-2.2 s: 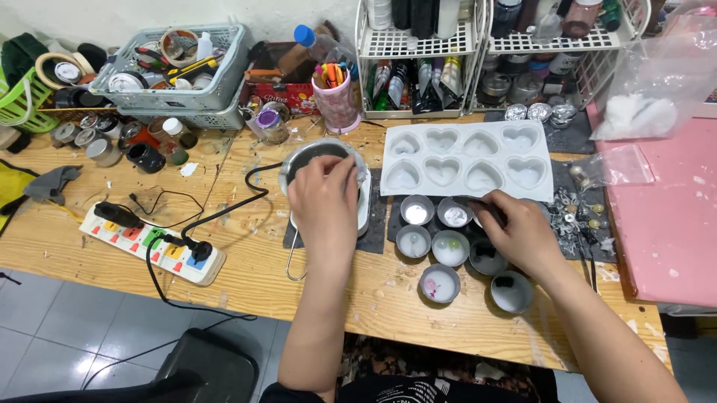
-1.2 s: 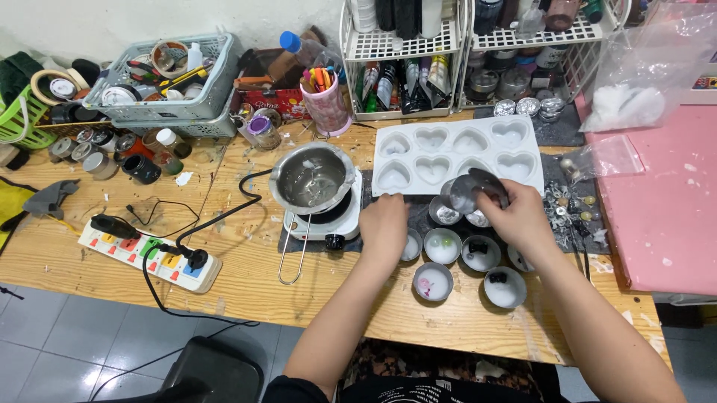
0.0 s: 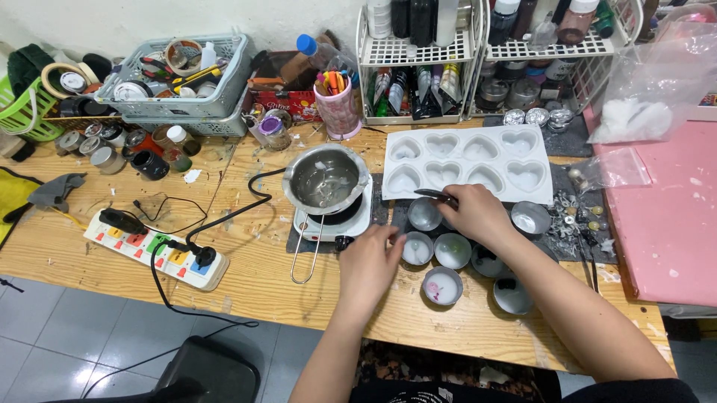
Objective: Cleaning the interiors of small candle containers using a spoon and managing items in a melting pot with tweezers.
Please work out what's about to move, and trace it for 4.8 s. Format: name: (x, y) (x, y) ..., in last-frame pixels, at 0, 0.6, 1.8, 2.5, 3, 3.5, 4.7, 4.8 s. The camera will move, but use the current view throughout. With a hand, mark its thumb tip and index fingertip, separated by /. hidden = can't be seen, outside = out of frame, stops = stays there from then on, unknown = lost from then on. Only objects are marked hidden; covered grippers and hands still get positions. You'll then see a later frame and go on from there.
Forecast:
metal spoon: (437, 196) (449, 199) (490, 202) (504, 225) (516, 229) (524, 203) (482, 196) (486, 202)
small metal candle tin with white wax residue: (417, 249) (437, 218) (465, 219) (474, 257) (486, 263) (490, 219) (475, 223) (466, 221)
left hand: (402, 238)/(396, 235) (426, 209)/(419, 207) (462, 210)/(459, 196) (506, 198)/(503, 186) (614, 217)/(614, 195) (489, 222)/(492, 195) (461, 200)/(477, 200) (450, 199)/(469, 202)
right hand: (440, 207)/(445, 204) (445, 209)/(441, 202) (477, 204)/(471, 212) (493, 239)/(479, 232) (506, 242)/(488, 242) (512, 206)/(500, 211) (490, 208)/(481, 203) (490, 211)/(484, 206)

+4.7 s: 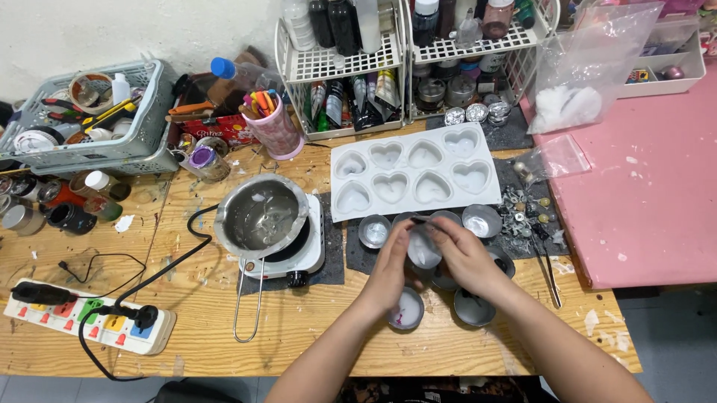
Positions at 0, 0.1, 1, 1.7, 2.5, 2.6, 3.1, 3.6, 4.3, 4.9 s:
metal spoon: (423, 219) (430, 222) (409, 242) (400, 245) (272, 194) (268, 199) (269, 193) (361, 219) (380, 239) (385, 242)
small metal candle tin with white wax residue: (422, 246) (415, 242) (400, 241) (389, 241) (376, 230) (377, 232) (381, 232) (373, 233) (378, 241) (391, 242)
left hand: (400, 230)/(420, 222) (391, 227)/(414, 224) (368, 221)/(405, 226) (359, 218)/(395, 228) (345, 214)/(367, 206) (346, 213)/(369, 206) (350, 212)/(378, 217) (343, 218)/(378, 216) (351, 226)/(383, 227) (374, 217)/(399, 228)
right hand: (433, 231)/(424, 226) (435, 232)/(430, 225) (446, 257)/(433, 238) (397, 252)/(406, 255) (268, 215)/(301, 190) (271, 226)/(294, 189) (270, 214)/(296, 178) (375, 231)/(377, 212) (414, 254)/(412, 247) (415, 261)/(410, 250)

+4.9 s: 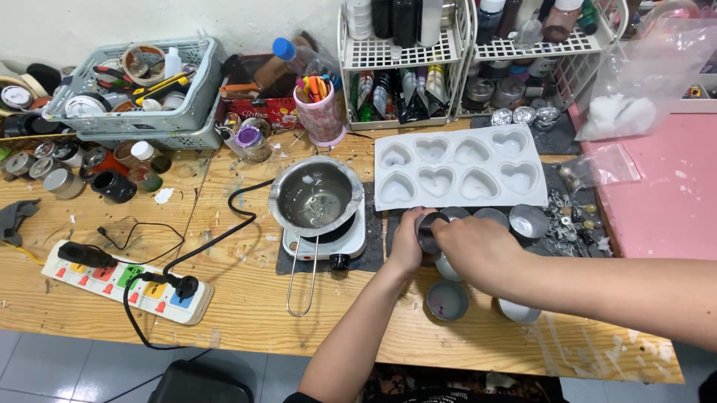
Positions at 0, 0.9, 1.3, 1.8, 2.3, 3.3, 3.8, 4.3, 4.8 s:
metal spoon: (429, 229) (427, 238) (435, 216) (339, 178) (362, 171) (433, 228) (435, 229) (434, 228) (434, 216)
small metal candle tin with white wax residue: (430, 232) (431, 230) (426, 221) (428, 219) (421, 221) (424, 231) (430, 234) (432, 230) (422, 220)
left hand: (415, 206)/(440, 218) (412, 206)/(438, 216) (397, 201)/(426, 207) (400, 198)/(426, 214) (393, 201)/(428, 206) (393, 214)/(432, 218) (407, 207)/(436, 227) (412, 205)/(436, 218) (393, 206)/(423, 207)
right hand: (459, 250)/(454, 239) (455, 247)/(449, 239) (430, 230)/(445, 245) (339, 191)/(356, 185) (378, 179)/(386, 172) (467, 249)/(461, 238) (462, 255)/(453, 245) (461, 248)/(454, 244) (429, 228)/(446, 248)

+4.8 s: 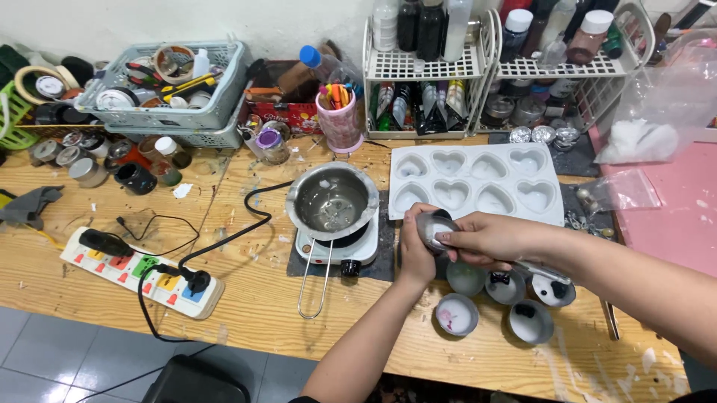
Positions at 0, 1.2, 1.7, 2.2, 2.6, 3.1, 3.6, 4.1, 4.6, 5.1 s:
metal spoon: (448, 226) (403, 198) (447, 234) (455, 231) (454, 232) (449, 239) (466, 245) (459, 228) (381, 185) (366, 182)
small metal candle tin with white wax residue: (436, 229) (438, 231) (444, 234) (450, 235) (448, 237) (442, 241) (454, 243) (452, 233) stops
left hand: (408, 214)/(437, 217) (409, 212)/(441, 212) (414, 217)/(446, 217) (418, 229)/(447, 214) (417, 226)/(448, 218) (418, 218)/(450, 229) (441, 235)/(458, 230) (425, 215)/(453, 224) (421, 210)/(448, 226) (420, 208)/(454, 225)
right hand: (443, 238)/(458, 259) (419, 199)/(423, 188) (486, 247)/(480, 237) (497, 243)/(480, 220) (503, 239)/(498, 227) (477, 245)/(478, 240) (471, 249)/(470, 249) (457, 236)/(473, 252) (367, 201)/(409, 191) (377, 183)/(391, 177)

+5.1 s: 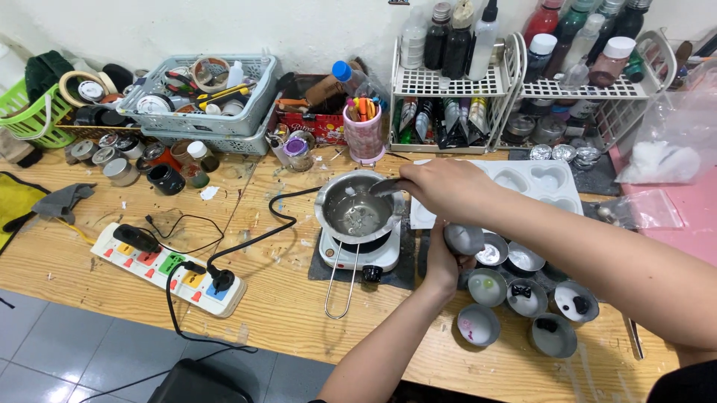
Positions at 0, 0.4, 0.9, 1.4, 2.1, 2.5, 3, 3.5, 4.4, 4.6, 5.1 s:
metal spoon: (388, 187) (460, 208) (476, 244) (470, 241) (479, 244) (485, 241) (542, 244) (560, 237) (497, 232) (486, 247) (471, 249)
left hand: (437, 216)/(469, 233) (428, 217)/(464, 224) (436, 224)/(468, 220) (443, 235)/(469, 226) (450, 241)/(477, 234) (443, 241)/(469, 226) (432, 230)/(463, 222) (434, 221)/(468, 221) (431, 221)/(467, 226) (438, 229)/(471, 226) (450, 237)/(474, 234)
right hand: (399, 188)/(411, 183) (482, 213)/(474, 202) (505, 258)/(505, 242) (507, 265)/(505, 253) (503, 264)/(500, 254) (504, 250)/(502, 242) (546, 219)/(516, 220) (552, 214)/(540, 211) (512, 240)/(511, 231) (501, 255)/(503, 244) (504, 264)/(498, 249)

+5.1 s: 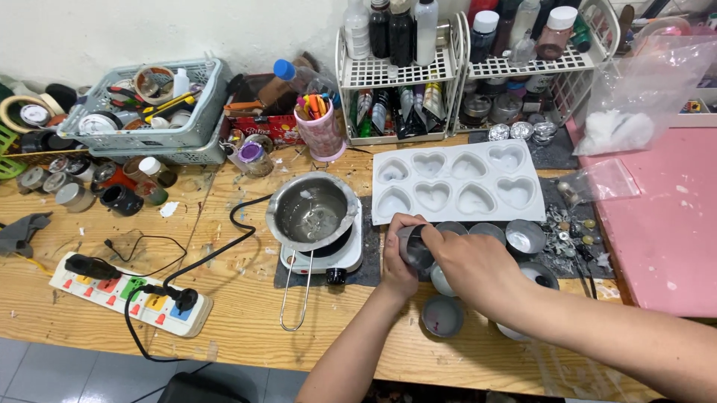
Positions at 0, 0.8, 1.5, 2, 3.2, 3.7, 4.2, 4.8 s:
metal spoon: (418, 244) (425, 242) (381, 207) (330, 190) (438, 260) (434, 250) (479, 282) (340, 196)
small metal candle tin with white wax residue: (414, 246) (424, 246) (419, 239) (425, 238) (434, 257) (429, 249) (428, 248) (417, 238)
left hand: (393, 235)/(420, 229) (413, 225)/(435, 234) (395, 220)/(421, 230) (395, 216)/(424, 227) (422, 229)/(443, 247) (413, 221)/(439, 245) (407, 237)/(434, 231) (383, 218)/(416, 231)
right hand: (451, 256)/(443, 241) (445, 262)/(439, 251) (381, 210)/(392, 218) (333, 202)/(347, 180) (469, 271)/(466, 261) (459, 271)/(448, 257) (432, 259)/(450, 275) (338, 209)/(357, 203)

